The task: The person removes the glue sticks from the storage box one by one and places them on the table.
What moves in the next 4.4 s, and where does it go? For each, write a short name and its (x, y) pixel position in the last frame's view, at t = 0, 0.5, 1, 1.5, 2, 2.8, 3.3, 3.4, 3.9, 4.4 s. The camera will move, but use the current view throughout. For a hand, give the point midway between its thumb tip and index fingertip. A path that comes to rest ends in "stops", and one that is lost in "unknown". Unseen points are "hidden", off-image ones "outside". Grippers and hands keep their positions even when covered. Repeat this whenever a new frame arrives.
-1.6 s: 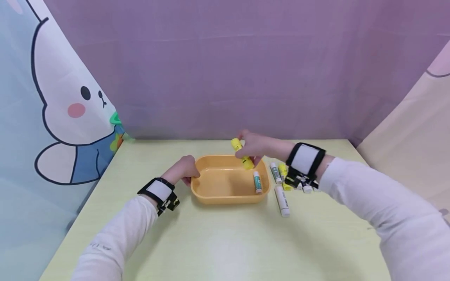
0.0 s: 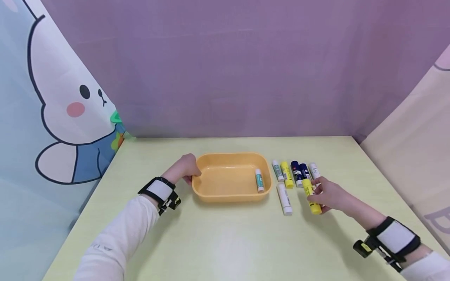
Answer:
large yellow glue stick: (311, 197) (302, 202) (297, 202) stops
right hand: (308, 193) (299, 200) (295, 200) (294, 201) (294, 201) (294, 201) (295, 201) (295, 201) (296, 190) (282, 163)

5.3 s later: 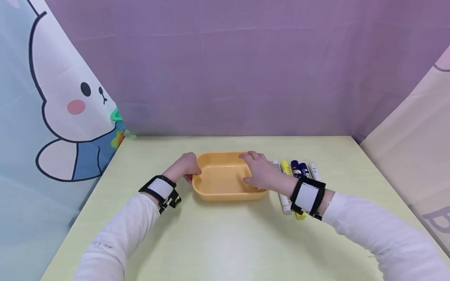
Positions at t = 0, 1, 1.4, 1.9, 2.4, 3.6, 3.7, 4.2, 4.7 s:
small teal and white glue stick: hidden hidden hidden hidden (255, 168) (310, 184) (311, 188) (309, 200) (308, 201)
right hand: (240, 167) (253, 174) (251, 173) (250, 173) (252, 165) (307, 179) (307, 183) (304, 195) (303, 197)

